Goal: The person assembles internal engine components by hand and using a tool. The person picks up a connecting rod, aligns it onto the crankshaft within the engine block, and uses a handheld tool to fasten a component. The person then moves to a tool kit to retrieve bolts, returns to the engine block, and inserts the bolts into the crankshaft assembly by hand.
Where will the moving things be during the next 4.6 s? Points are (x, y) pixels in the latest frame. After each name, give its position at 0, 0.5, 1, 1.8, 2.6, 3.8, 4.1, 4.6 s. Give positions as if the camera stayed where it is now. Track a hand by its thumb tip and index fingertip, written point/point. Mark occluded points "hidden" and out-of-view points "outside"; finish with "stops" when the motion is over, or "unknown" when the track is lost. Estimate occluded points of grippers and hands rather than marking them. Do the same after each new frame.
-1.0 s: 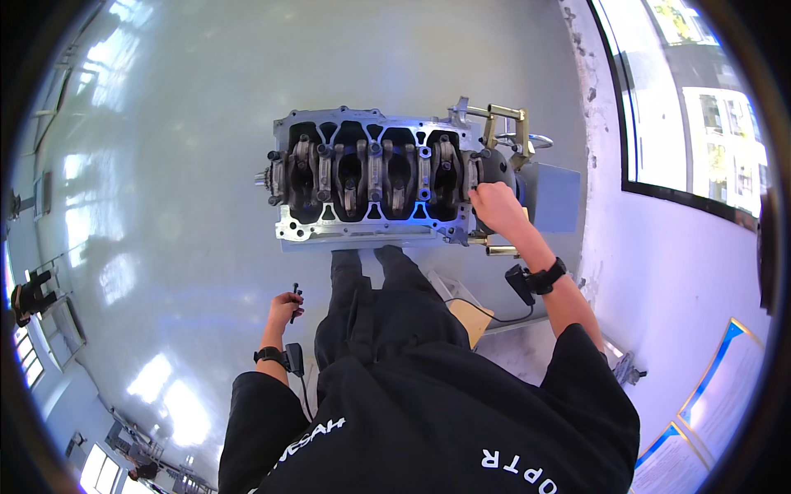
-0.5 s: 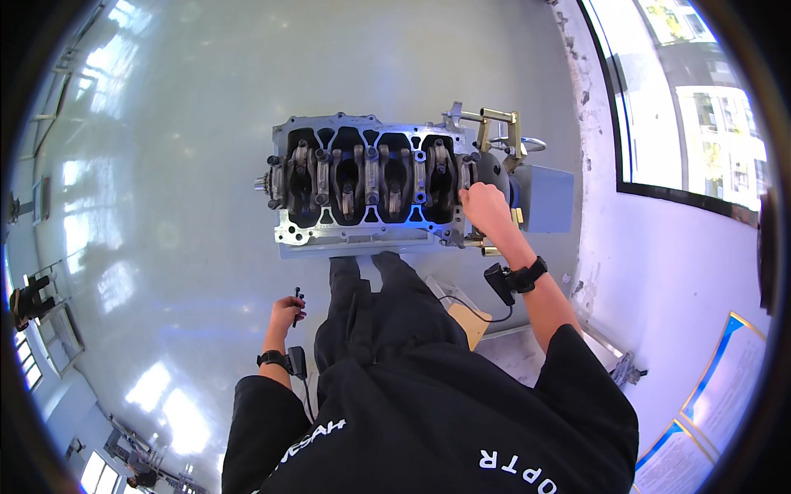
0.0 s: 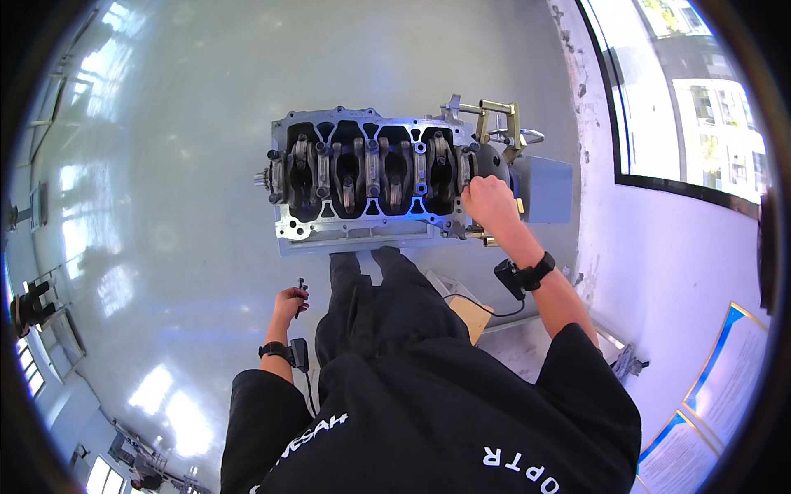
dark bearing cap bolt: (299, 295) (294, 298) (291, 293) (298, 289) (295, 295) (401, 227) (435, 143) (428, 146)
dark bearing cap bolt: (302, 301) (297, 304) (294, 299) (301, 295) (298, 300) (397, 246) (374, 247) (366, 248)
left hand: (302, 301)/(306, 294) (297, 303)/(302, 297) (293, 300)/(298, 293) (298, 296)/(305, 290) (296, 299)/(302, 294) (388, 253)/(387, 237) (366, 254)/(367, 239) (358, 256)/(358, 243)
right hand: (467, 192)/(476, 195) (463, 193)/(480, 199) (464, 145)/(482, 154) (469, 147)/(490, 156) (472, 144)/(494, 160) (419, 212)/(413, 205) (448, 137)/(446, 134) (434, 147)/(432, 140)

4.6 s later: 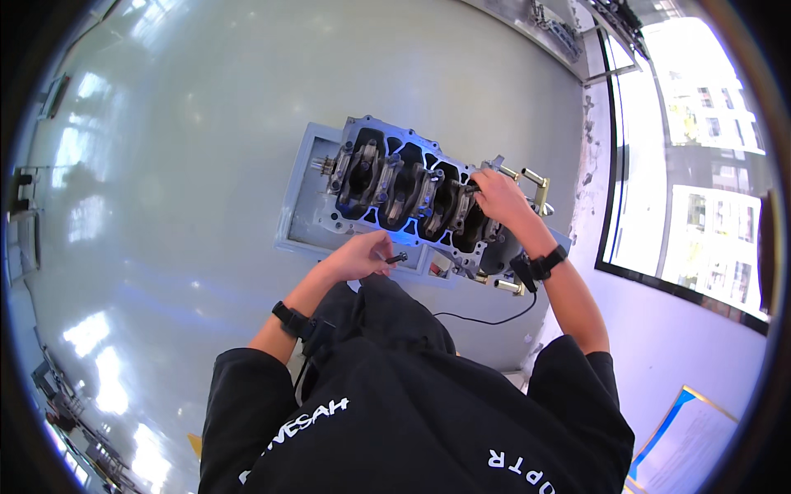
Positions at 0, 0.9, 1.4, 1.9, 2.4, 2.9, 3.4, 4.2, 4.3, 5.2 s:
dark bearing cap bolt: (393, 259) (388, 259) (382, 260) (386, 259) (392, 260) (393, 257) (396, 257) (439, 275) (444, 277) (456, 244)
left hand: (383, 265)/(388, 253) (381, 266)/(383, 256) (373, 265)/(376, 256) (375, 264)/(379, 255) (381, 264)/(384, 255) (380, 262)/(385, 255) (384, 260)/(389, 253) (420, 274)/(428, 268) (428, 276)/(435, 269) (429, 243)/(441, 214)
right hand: (476, 191)/(476, 184) (486, 194)/(484, 186) (473, 182)/(489, 185) (475, 183)/(490, 192) (475, 186)/(489, 192) (475, 182)/(488, 192) (475, 189)/(493, 193) (442, 279)/(451, 279) (444, 284)/(453, 284) (468, 255)/(457, 268)

